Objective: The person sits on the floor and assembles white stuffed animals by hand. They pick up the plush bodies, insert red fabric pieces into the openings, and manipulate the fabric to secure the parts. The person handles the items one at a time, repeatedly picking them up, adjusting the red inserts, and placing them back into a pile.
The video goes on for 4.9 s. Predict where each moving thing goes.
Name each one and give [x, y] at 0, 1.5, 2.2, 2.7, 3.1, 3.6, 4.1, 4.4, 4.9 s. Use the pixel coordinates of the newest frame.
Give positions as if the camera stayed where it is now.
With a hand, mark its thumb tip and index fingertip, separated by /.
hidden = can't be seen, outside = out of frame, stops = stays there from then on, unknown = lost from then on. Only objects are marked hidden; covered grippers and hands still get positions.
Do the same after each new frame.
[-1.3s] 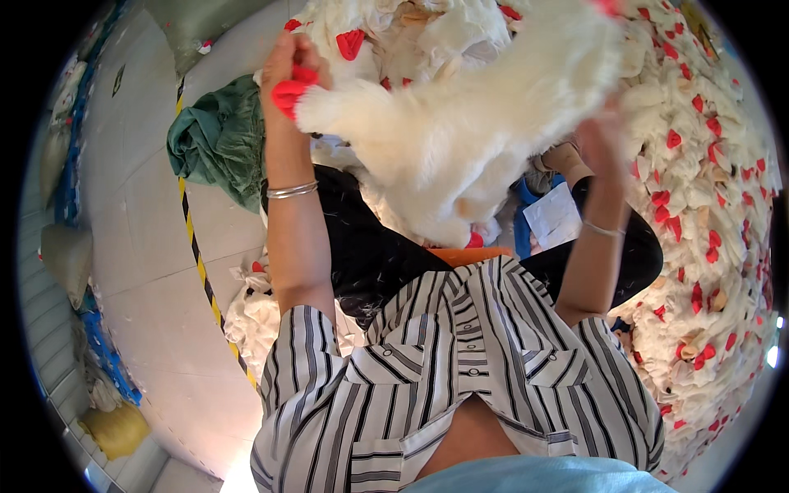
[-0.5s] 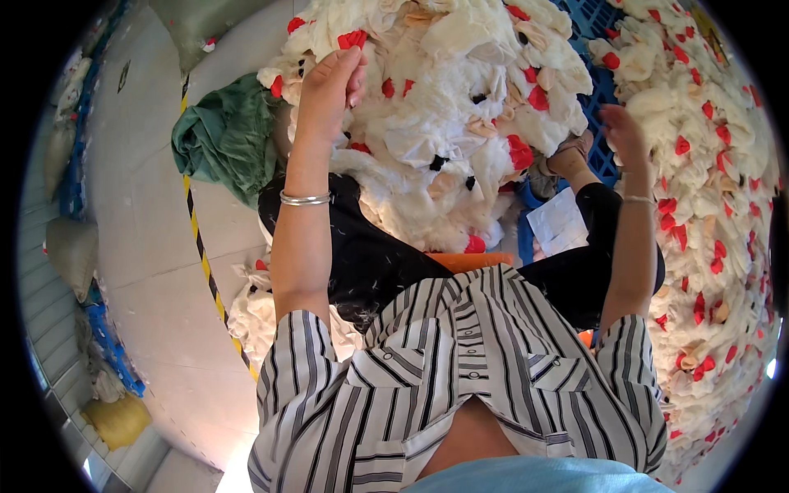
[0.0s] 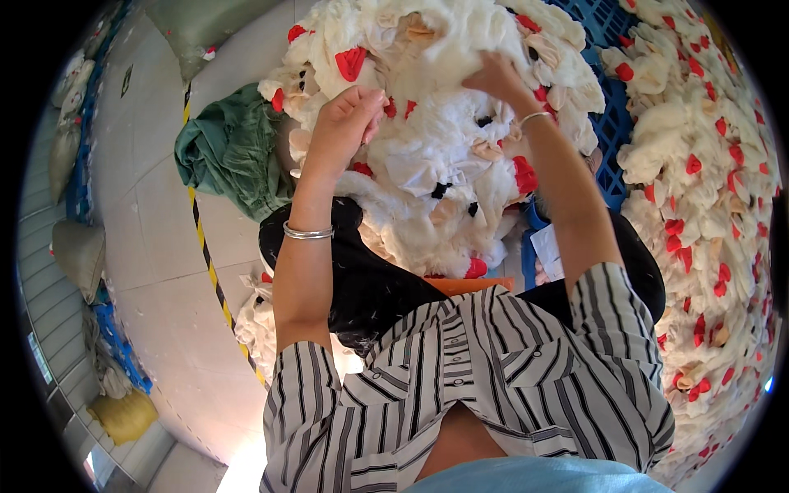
white plush lamb skin with red feet: [459, 55] [405, 204] [410, 253] [446, 310] [443, 275] [428, 295] [422, 277] [405, 314] [423, 268]
left hand: [380, 94]/[386, 107] [349, 106]/[367, 89] [427, 142]/[449, 126] [438, 213]/[458, 154] [404, 140]/[419, 112] [341, 112]/[353, 106] [466, 192]/[465, 163] [482, 204]/[467, 197] [461, 162]/[459, 165]
right hand: [472, 75]/[482, 52] [537, 166]/[541, 146] [423, 196]/[426, 179] [595, 147]/[574, 129] [595, 148]/[589, 133] [625, 154]/[615, 146] [528, 138]/[509, 146] [592, 128]/[575, 126] [473, 184]/[475, 176]

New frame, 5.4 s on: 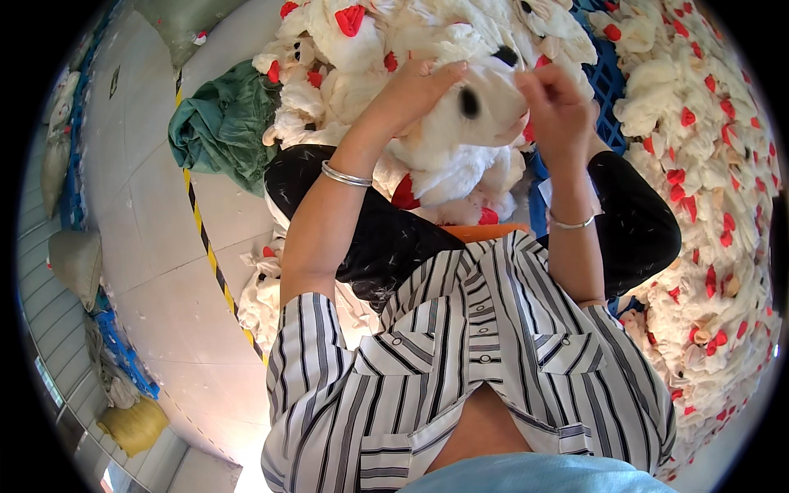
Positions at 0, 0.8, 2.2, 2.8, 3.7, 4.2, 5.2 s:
white plush lamb skin with red feet: [462, 123] [458, 121] [496, 82] [491, 77] [480, 70] [479, 109] [473, 114]
left hand: [468, 72]/[465, 81] [457, 54]/[458, 68] [419, 56]/[420, 57] [475, 129]/[484, 77] [455, 73]/[461, 62] [471, 83]/[466, 68] [468, 82]/[475, 71]
right hand: [509, 83]/[516, 88] [549, 77]/[535, 94] [513, 111]/[513, 107] [509, 82]/[498, 88] [474, 99]/[486, 91] [489, 86]/[491, 84] [487, 79]/[481, 66]

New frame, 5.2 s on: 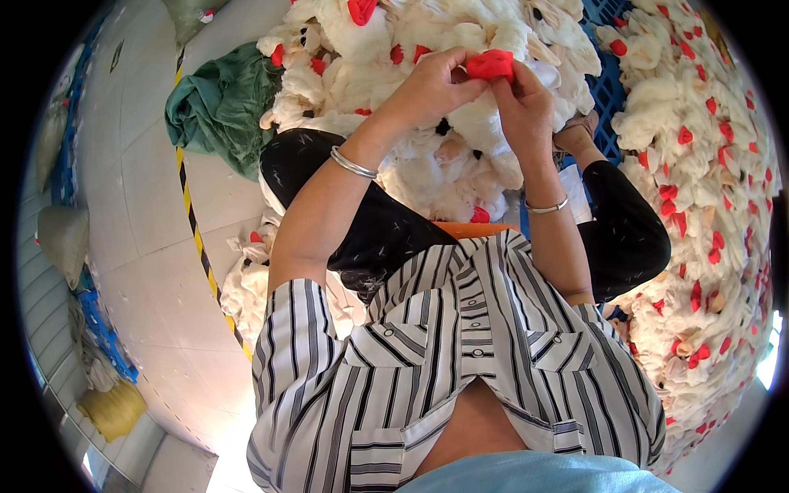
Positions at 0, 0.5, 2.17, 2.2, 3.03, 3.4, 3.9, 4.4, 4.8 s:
white plush lamb skin with red feet: [481, 111] [483, 111] [495, 117] [495, 117] [479, 126] [471, 127] [471, 130] [470, 119] [478, 123]
left hand: [479, 79]/[487, 69] [457, 76]/[470, 75] [476, 65]/[478, 54] [481, 71]/[483, 59] [488, 74]/[479, 69] [468, 66]/[478, 56] [481, 84]/[480, 74] [452, 57]/[451, 45] [478, 84]/[481, 71]
right hand: [498, 78]/[493, 65] [509, 81]/[511, 81] [550, 62]/[545, 49] [547, 62]/[542, 48] [508, 63]/[514, 62] [494, 72]/[492, 65] [501, 72]/[495, 64] [537, 64]/[530, 59] [531, 62]/[523, 54]

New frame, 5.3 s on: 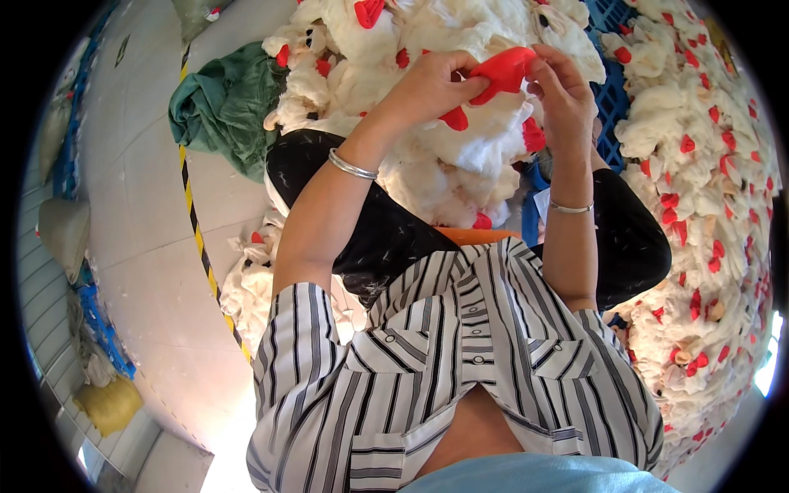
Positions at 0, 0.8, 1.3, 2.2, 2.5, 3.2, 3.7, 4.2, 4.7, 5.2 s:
white plush lamb skin with red feet: [487, 133] [477, 139] [473, 139] [481, 137] [479, 133] [469, 110] [516, 86] [424, 160] hidden hidden
left hand: [487, 84]/[482, 80] [485, 91]/[486, 96] [484, 84]/[475, 91] [490, 80]/[478, 84] [487, 80]/[484, 77] [395, 30]/[403, 35] outside/[285, 0] [364, 0]/[375, 14] [358, 5]/[369, 14] [364, 15]/[370, 25]
right hand: [539, 62]/[532, 56] [496, 80]/[494, 73] [483, 90]/[487, 77] [514, 90]/[500, 87] [515, 83]/[502, 75] [588, 85]/[581, 83] [716, 96]/[704, 65] [451, 181]/[455, 174] [640, 94]/[636, 92] [554, 66]/[578, 46]

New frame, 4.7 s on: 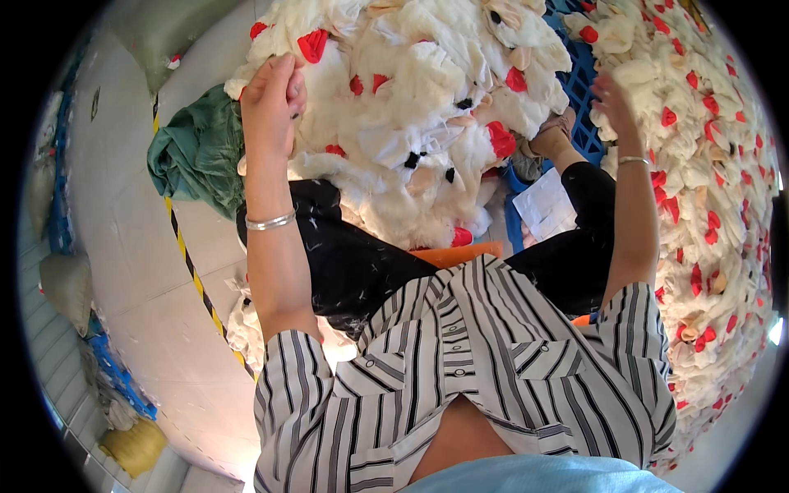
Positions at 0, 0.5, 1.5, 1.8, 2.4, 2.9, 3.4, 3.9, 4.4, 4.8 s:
white plush lamb skin with red feet: [520, 37] [522, 25] [367, 162] [356, 169] [356, 169] [356, 169] [356, 169] [356, 169] [356, 169] hidden
white plush lamb skin with red feet: hidden hidden hidden hidden [518, 41] [522, 36] [470, 150] [486, 136] stops
white plush lamb skin with red feet: hidden hidden hidden hidden [480, 3] [480, 3] [480, 3] [474, 30] [456, 49] [452, 103]
left hand: [287, 59]/[300, 65] [298, 63]/[307, 73] [326, 56]/[332, 63] [319, 75]/[325, 84] [315, 90]/[318, 97] [333, 86]/[335, 94] [350, 79]/[352, 87] [352, 85]/[351, 92] [370, 77]/[368, 79] [403, 125]/[400, 116]
right hand: [605, 76]/[601, 74] [513, 62]/[536, 36] [400, 145]/[387, 138] [507, 54]/[507, 61] [510, 44]/[524, 35] [484, 89]/[482, 87] [425, 117]/[414, 111] [505, 49]/[518, 37] [485, 119]/[474, 104] [483, 132]/[465, 127]

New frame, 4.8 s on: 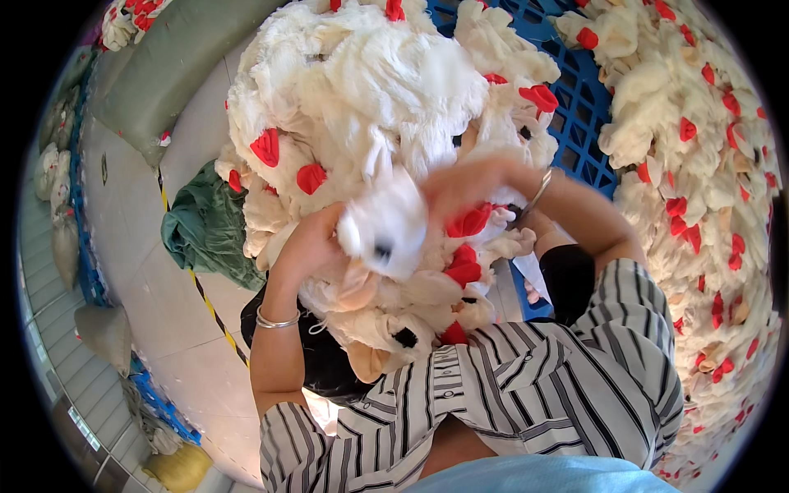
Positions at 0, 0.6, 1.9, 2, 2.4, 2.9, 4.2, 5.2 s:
white plush lamb skin with red feet: [388, 216] [391, 196] hidden hidden hidden hidden hidden hidden
white plush lamb skin with red feet: [505, 62] [500, 64] [330, 229] [331, 228] [336, 239] [364, 310] [437, 301] [409, 458]
left hand: [356, 228]/[356, 212] [347, 226]/[345, 217] [343, 227]/[318, 178] [341, 229]/[319, 183] [321, 225]/[315, 197] [241, 258]/[272, 180] [390, 291]/[392, 247] [201, 396]/[197, 385]
right hand: [442, 222]/[428, 210] [497, 112]/[505, 94] [365, 283]/[368, 245] [368, 278]/[370, 242] [475, 227]/[490, 198] [694, 187]/[715, 95] [448, 203]/[466, 160] [593, 315]/[541, 270]

